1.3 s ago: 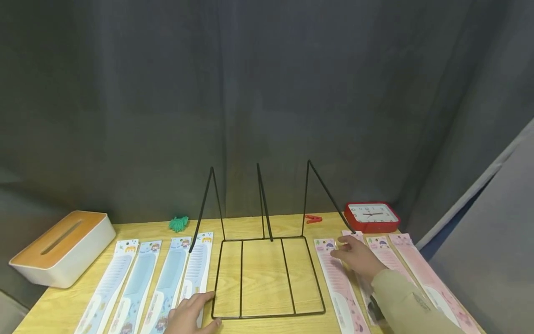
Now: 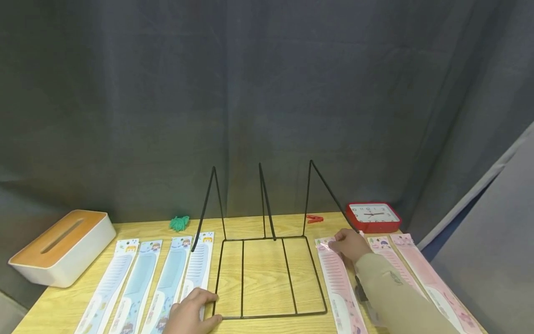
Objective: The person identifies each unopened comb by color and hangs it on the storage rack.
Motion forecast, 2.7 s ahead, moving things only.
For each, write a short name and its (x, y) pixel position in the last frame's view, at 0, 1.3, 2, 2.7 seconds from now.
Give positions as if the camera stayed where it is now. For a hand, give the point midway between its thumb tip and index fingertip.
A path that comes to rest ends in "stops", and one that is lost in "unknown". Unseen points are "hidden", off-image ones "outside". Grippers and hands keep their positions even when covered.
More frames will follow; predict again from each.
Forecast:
packaged pink wide-tooth comb: (340, 287) (284, 294) (272, 243) (256, 204)
right hand: (339, 242) (294, 242) (278, 192) (292, 196)

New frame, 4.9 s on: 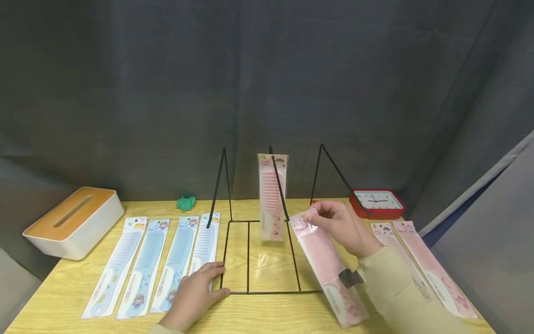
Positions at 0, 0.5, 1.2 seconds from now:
packaged pink fine-tooth comb: (326, 266) (296, 275) (272, 200)
right hand: (313, 218) (299, 219) (284, 162)

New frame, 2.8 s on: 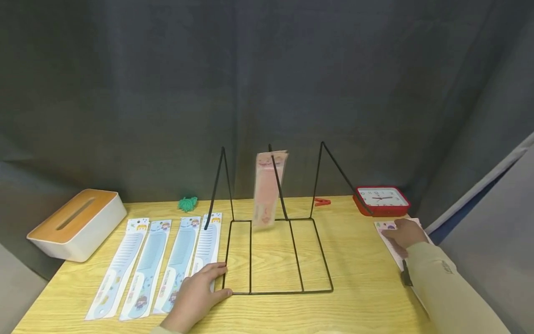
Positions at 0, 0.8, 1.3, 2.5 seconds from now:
packaged pink wide-tooth comb: (395, 254) (366, 267) (308, 291) (268, 213)
right hand: (394, 226) (347, 213) (302, 228) (290, 171)

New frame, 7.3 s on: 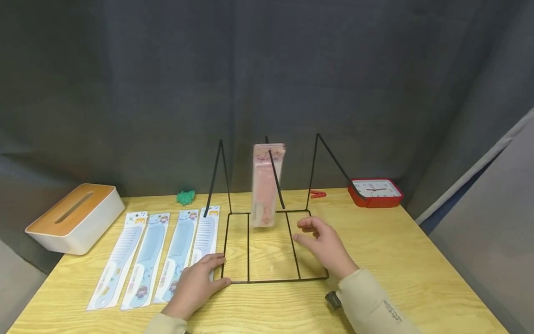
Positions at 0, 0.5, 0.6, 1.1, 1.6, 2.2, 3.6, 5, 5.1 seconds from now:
packaged blue wide-tooth comb: (205, 245) (205, 245) (205, 245) (205, 245) (205, 245) (205, 245) (211, 267) (210, 281) (206, 282)
left hand: (238, 266) (238, 266) (239, 266) (240, 268) (241, 268) (220, 226) (228, 228) (213, 230) (211, 228)
right hand: (301, 226) (317, 250) (318, 254) (319, 259) stops

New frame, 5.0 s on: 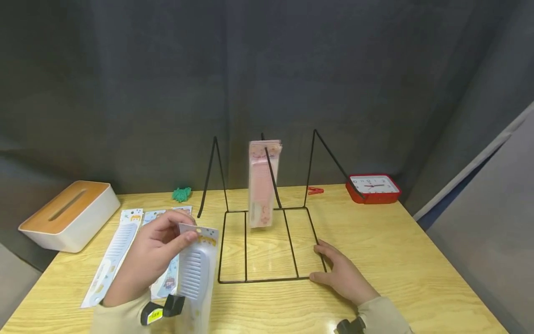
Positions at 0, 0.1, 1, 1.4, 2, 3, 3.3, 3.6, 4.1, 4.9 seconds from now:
packaged blue wide-tooth comb: (195, 281) (190, 282) (212, 244) (216, 212) (219, 184) (218, 179) stops
packaged blue fine-tooth comb: (170, 273) (170, 273) (170, 273) (170, 273) (170, 273) (170, 273) (180, 267) (184, 276) (184, 278) (216, 255)
left hand: (205, 228) (203, 226) (211, 198) (219, 167) (220, 149) (196, 214) (198, 220) (201, 226) (199, 213) (208, 215)

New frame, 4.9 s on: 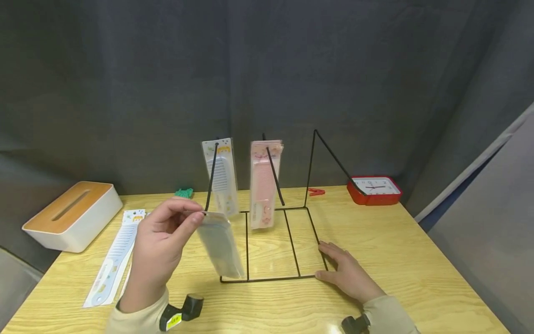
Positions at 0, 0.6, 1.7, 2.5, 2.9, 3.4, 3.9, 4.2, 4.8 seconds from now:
packaged blue fine-tooth comb: (220, 245) (225, 238) (223, 181) stops
packaged blue fine-tooth comb: (144, 246) (144, 246) hidden (160, 249) (163, 256) (166, 272) (190, 276) (208, 256) (218, 247)
left hand: (211, 213) (215, 199) (205, 186) (174, 217) (176, 223) (186, 226) (196, 226) (203, 221) (213, 206)

